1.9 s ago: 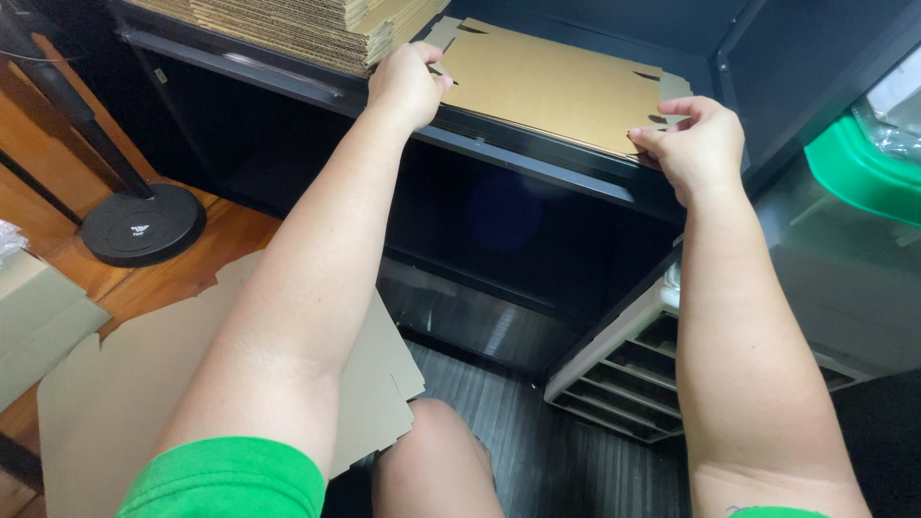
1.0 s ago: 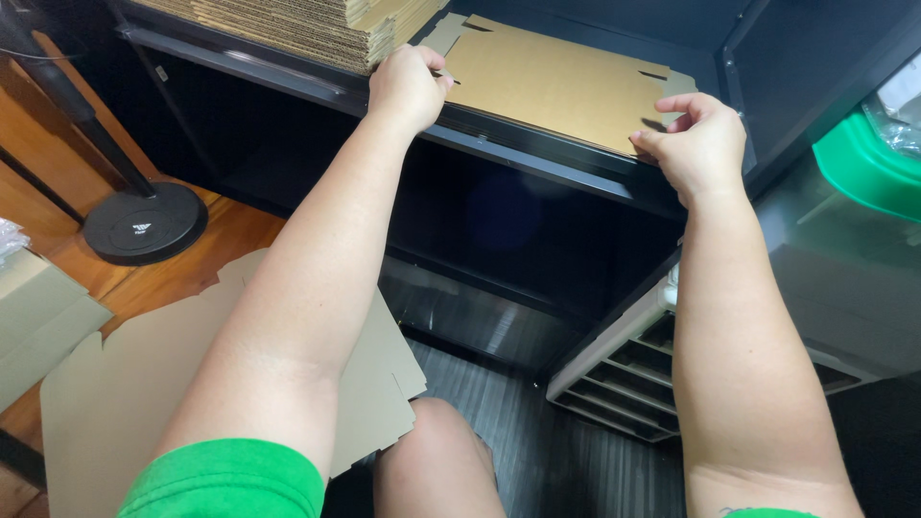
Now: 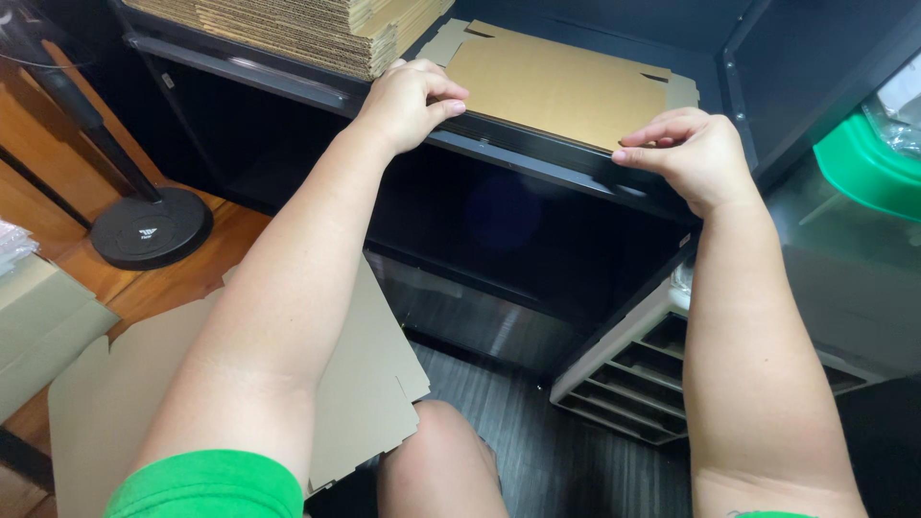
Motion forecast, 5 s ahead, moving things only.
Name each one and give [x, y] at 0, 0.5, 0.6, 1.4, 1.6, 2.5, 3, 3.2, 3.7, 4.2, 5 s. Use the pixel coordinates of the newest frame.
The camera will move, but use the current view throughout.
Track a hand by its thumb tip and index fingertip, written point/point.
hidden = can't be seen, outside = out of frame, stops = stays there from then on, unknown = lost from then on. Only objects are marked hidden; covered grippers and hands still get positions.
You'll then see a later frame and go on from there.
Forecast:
die-cut cardboard box blank: [557, 89] [558, 89] [560, 89] [240, 164] stops
die-cut cardboard box blank: [239, 391] [239, 391] [239, 391] [239, 391] [239, 391] [237, 388] [235, 389] [242, 385] [238, 386] [230, 385] [291, 332]
left hand: [461, 104]/[466, 95] [460, 103]/[466, 98] [455, 102]/[465, 97] [329, 262]/[324, 243] [256, 328]/[250, 311] [143, 456]/[85, 442] [126, 461]/[58, 456] [108, 457]/[56, 445] [45, 446]/[49, 446] [22, 433]/[26, 438] [274, 388]/[250, 362]
right hand: [611, 159]/[626, 136] [612, 158]/[628, 153] [612, 158]/[629, 154] [555, 194]/[563, 202] [476, 238]/[478, 244] [368, 340]/[391, 315] [372, 339]/[391, 312] [378, 328]/[392, 301] [396, 316]/[393, 301] [389, 321]/[389, 304] [396, 288]/[380, 298]

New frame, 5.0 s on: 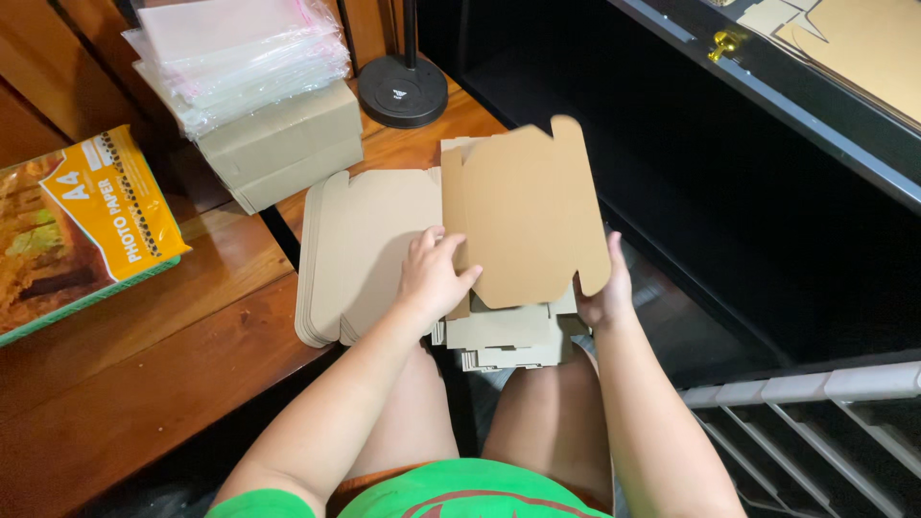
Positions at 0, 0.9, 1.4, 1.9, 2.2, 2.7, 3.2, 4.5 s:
die-cut cardboard box blank: [518, 230] [519, 233] [477, 141] [481, 139] [596, 111] outside outside outside
left hand: [477, 271]/[462, 240] [468, 216]/[448, 201] [481, 178]/[443, 159] [361, 158]/[358, 161] [407, 154]/[406, 152] [732, 104]/[738, 98] [837, 9]/[834, 1] [798, 31]/outside
right hand: [614, 231]/[586, 234] [591, 258]/[579, 241] [558, 262]/[559, 247] [569, 245]/[589, 230] [694, 238]/[727, 213] outside outside outside

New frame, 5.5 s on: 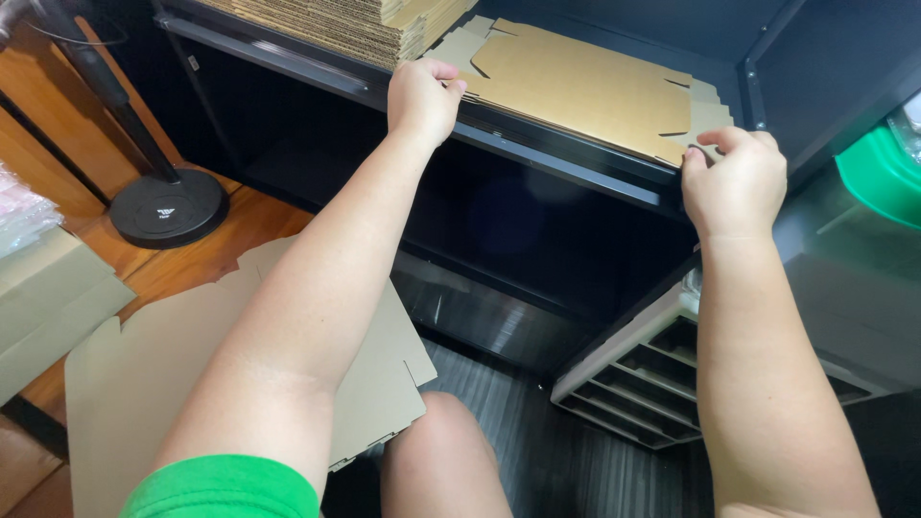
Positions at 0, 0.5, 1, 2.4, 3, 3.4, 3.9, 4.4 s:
die-cut cardboard box blank: [578, 89] [582, 90] [581, 90] [587, 90] [213, 165] stops
left hand: [459, 80]/[456, 73] [460, 82]/[456, 82] [482, 99]/[495, 89] [474, 100]/[484, 77] [264, 291]/[249, 271] [184, 382]/[170, 368] [178, 396]/[161, 382] [179, 389]/[152, 372]
right hand: [696, 150]/[700, 141] [703, 151]/[694, 148] [659, 162]/[670, 140] [659, 162]/[667, 143] [489, 266]/[489, 254] [385, 323]/[384, 307] [307, 364]/[316, 330] [308, 366]/[320, 328]

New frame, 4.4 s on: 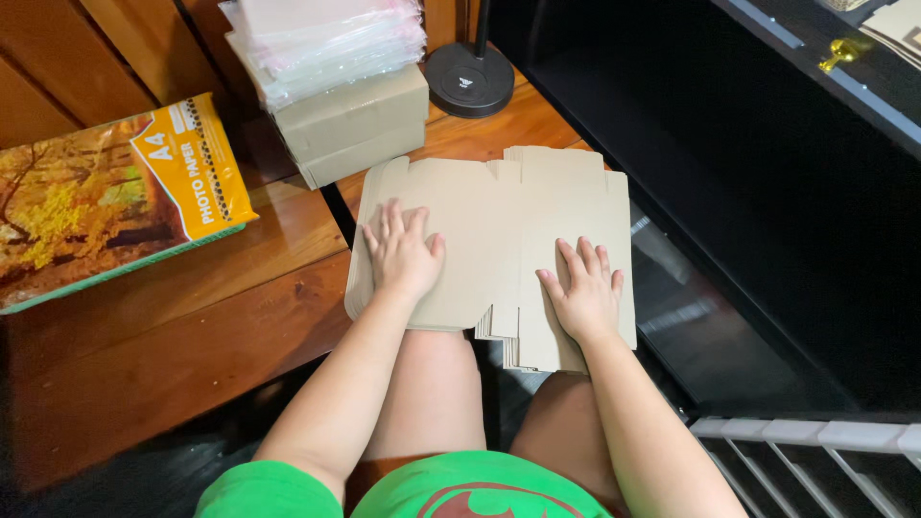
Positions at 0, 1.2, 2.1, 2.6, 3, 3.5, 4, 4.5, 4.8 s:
die-cut cardboard box blank: [497, 252] [495, 252] [526, 234] [542, 233] [542, 231] [578, 219] [605, 209] [588, 211] [569, 214]
left hand: [440, 238]/[425, 214] [442, 238]/[425, 211] [429, 227]/[404, 198] [411, 221]/[393, 206] [436, 189]/[422, 175] [554, 236]/[559, 208] [479, 216]/[483, 211] [530, 244]/[510, 238] [500, 245]/[480, 229]
right hand: [541, 271]/[559, 244] [599, 270]/[635, 258] [651, 273]/[673, 238] [665, 277]/[683, 247] [662, 268]/[670, 247] [624, 264]/[631, 242] [654, 245]/[647, 236] [573, 240]/[594, 226] [590, 255]/[590, 247]

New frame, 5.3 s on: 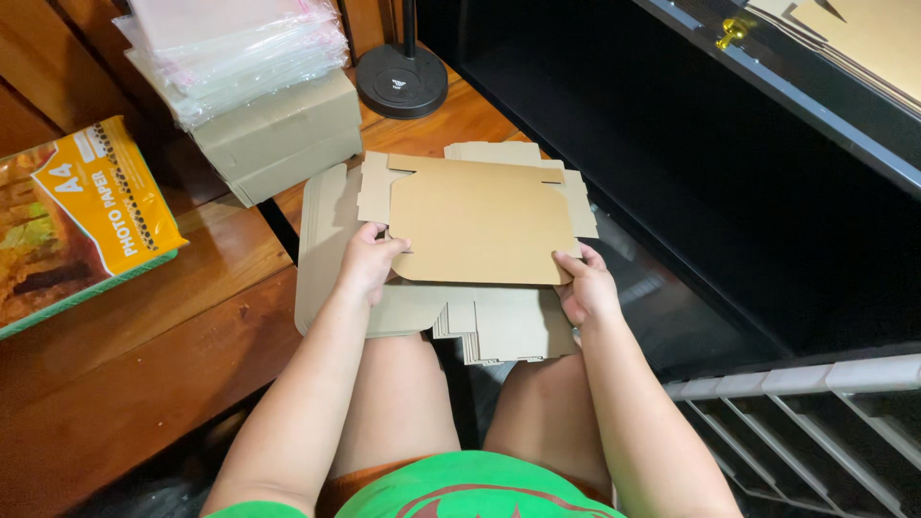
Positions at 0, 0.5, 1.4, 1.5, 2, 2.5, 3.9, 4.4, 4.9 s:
die-cut cardboard box blank: [479, 219] [478, 225] [489, 199] [505, 187] [801, 93] outside outside stops
left hand: [412, 242]/[394, 225] [406, 268]/[388, 222] [404, 276]/[396, 233] [410, 270]/[401, 226] [598, 186]/[607, 130] [825, 37]/outside [834, 23]/outside [833, 25]/outside [831, 26]/outside
right hand: [558, 249]/[569, 241] [541, 280]/[554, 249] [567, 276]/[585, 230] [587, 273]/[609, 224] [869, 257]/outside outside outside outside outside

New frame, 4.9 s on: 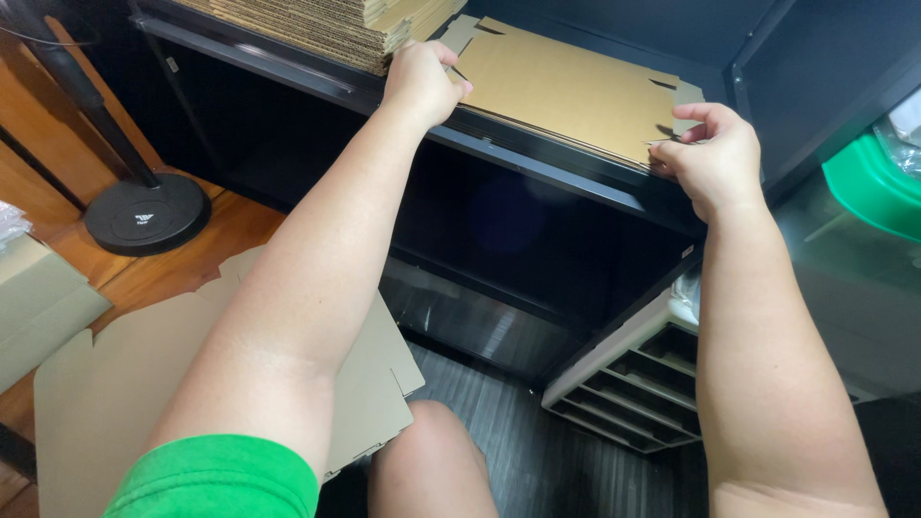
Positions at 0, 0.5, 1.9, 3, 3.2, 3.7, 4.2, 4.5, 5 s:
die-cut cardboard box blank: [570, 89] [567, 95] [134, 213] stops
left hand: [470, 84]/[455, 61] [454, 65]/[436, 37] [136, 437]/[93, 426] [131, 440]/[73, 429] stops
right hand: [655, 145]/[673, 113] [669, 136]/[684, 109] [332, 361]/[353, 324] [378, 338]/[397, 321] [380, 336]/[398, 318] [387, 328]/[396, 314] [393, 332]/[403, 313] [396, 392]/[407, 346] [406, 377]/[413, 352]

